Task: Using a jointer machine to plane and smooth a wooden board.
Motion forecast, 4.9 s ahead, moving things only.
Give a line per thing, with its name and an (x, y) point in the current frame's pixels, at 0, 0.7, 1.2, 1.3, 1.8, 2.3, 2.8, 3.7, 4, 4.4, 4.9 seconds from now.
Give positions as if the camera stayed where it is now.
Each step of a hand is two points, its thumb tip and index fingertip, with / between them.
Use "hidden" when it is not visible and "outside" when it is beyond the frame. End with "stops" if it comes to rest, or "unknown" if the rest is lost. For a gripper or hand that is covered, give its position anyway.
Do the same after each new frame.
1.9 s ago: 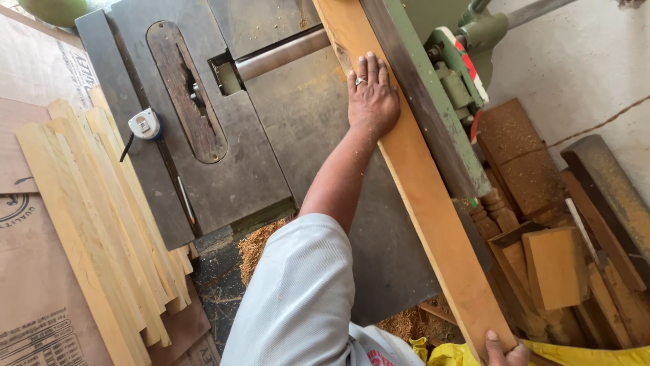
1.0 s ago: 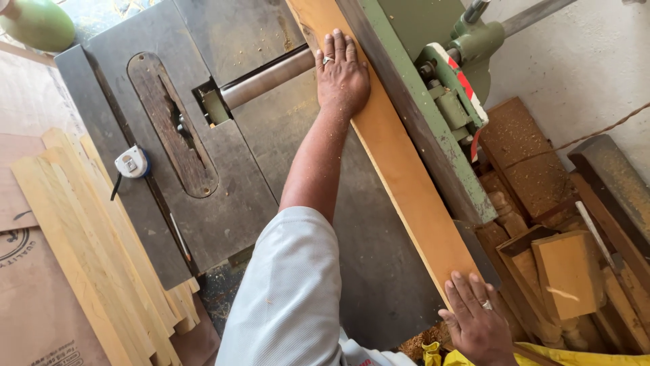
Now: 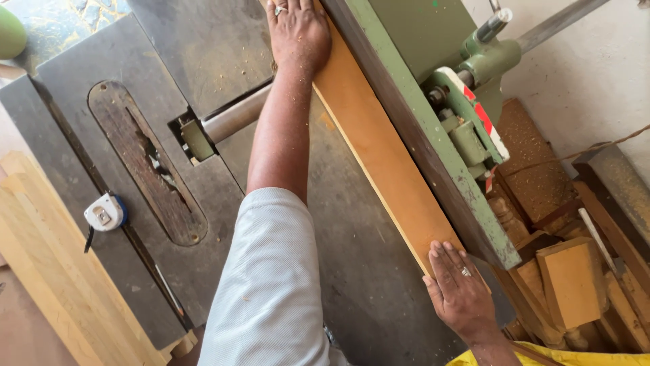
long wooden board: (335, 76) (307, 45) (293, 20) (292, 15) outside outside outside (136, 283) (159, 361) (159, 361) outside
white and blue tape measure: (106, 212) (106, 212) (106, 212) (106, 212) (106, 212) (106, 212) (134, 243) (186, 300) outside outside outside
left hand: (318, 7)/outside (308, 8)/outside (309, 17)/outside (310, 18)/outside (303, 6)/outside outside (181, 27)/(188, 19) (181, 307)/(174, 283) outside/(235, 362) outside outside
right hand: (425, 279)/(433, 249) (382, 202)/(387, 168) (348, 133)/(352, 97) (343, 124)/(348, 88) (314, 71)/(318, 33) (293, 34)/outside (250, 4)/outside (275, 346)/(277, 293) outside/(279, 345) (262, 354)/(259, 337) (242, 326)/(249, 314)

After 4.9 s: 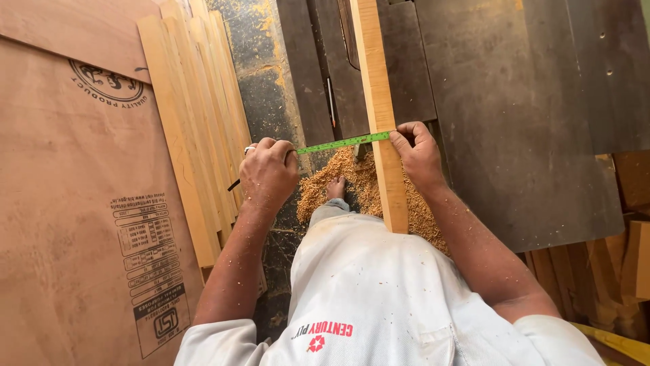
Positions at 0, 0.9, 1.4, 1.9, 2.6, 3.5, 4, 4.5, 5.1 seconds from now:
long wooden board: (375, 81) hidden hidden (400, 95) (404, 45) (364, 57) (394, 55) (494, 150) (505, 166)
white and blue tape measure: (281, 159) outside outside outside (333, 10) (327, 11) stops
left hand: (292, 152)/(290, 151) outside outside outside (354, 35)/(339, 16) (401, 167)/(386, 161) (402, 189)/(389, 166) (405, 146)/(467, 143) (395, 147)/(464, 146)

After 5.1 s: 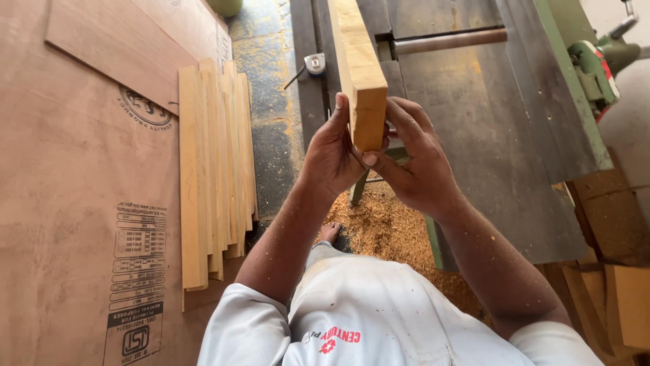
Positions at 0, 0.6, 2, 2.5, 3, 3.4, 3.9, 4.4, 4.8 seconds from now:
long wooden board: (355, 46) (355, 64) (394, 44) (397, 78) (392, 99) (381, 96) (379, 112) (374, 103) (375, 93)
left hand: (334, 97)/(376, 98) (346, 135)/(374, 139) (415, 115)/(384, 70) (416, 220)/(417, 198) (378, 177)/(373, 176) (366, 133)/(365, 129) (367, 108)/(372, 116) (368, 111)/(371, 117) (372, 103)/(374, 113)
right hand: (361, 158)/(380, 94) (405, 159)/(396, 116) (425, 86)/(378, 95) (443, 167)/(403, 174) (436, 197)/(402, 203) (400, 224)/(437, 192) (388, 232)/(436, 204) (381, 227)/(427, 202) (390, 226)/(424, 199)

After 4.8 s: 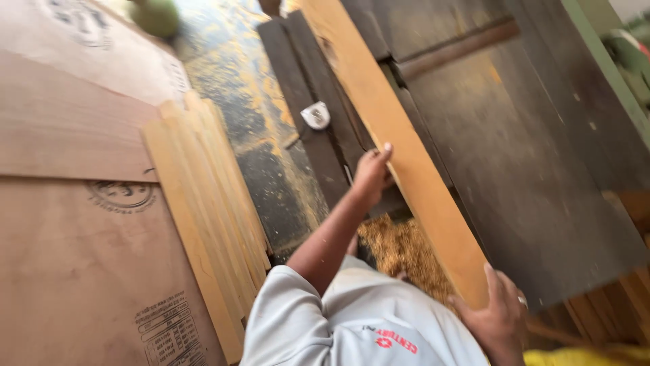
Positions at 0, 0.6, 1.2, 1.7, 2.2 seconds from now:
long wooden board: (391, 132) (394, 138) (403, 175) (426, 203) (530, 295)
left hand: (388, 144)/(391, 150) (471, 260)/(466, 244) (453, 304)/(452, 274) (440, 313)/(474, 266) (484, 334)/(549, 326)
right hand: (453, 299)/(488, 264) (485, 287)/(486, 259) (486, 343)/(496, 313) outside outside

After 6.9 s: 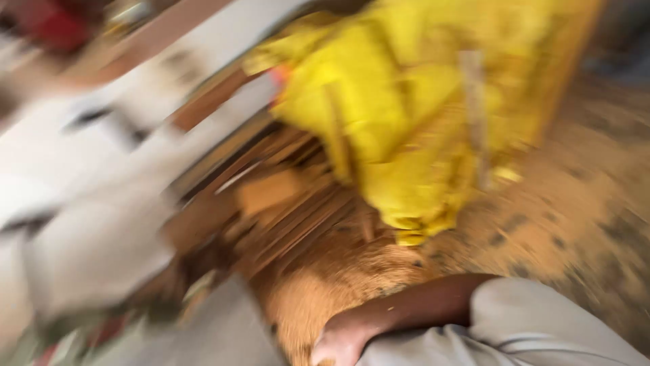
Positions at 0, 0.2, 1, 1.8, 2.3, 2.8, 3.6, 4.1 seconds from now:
right hand: outside/(325, 362) outside outside outside outside outside outside outside

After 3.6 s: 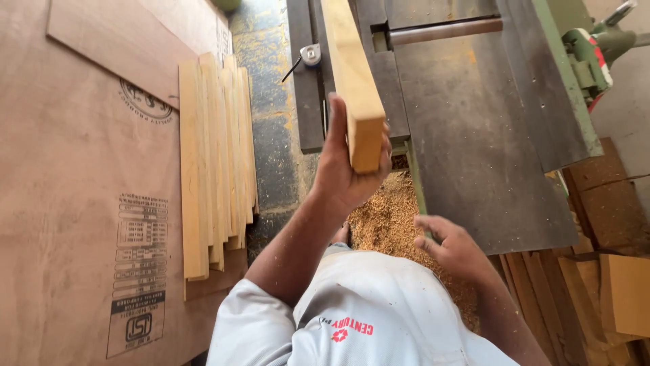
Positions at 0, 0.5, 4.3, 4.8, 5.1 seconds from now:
long wooden board: (349, 61) (368, 80) (515, 222) (521, 180) (550, 165)
left hand: (332, 106)/(376, 119) (401, 181)/(371, 151) (518, 270)/(494, 244) (529, 225)/(496, 187) (561, 201)/(520, 166)
right hand: (415, 240)/(417, 217) (402, 175)/(380, 170) unknown

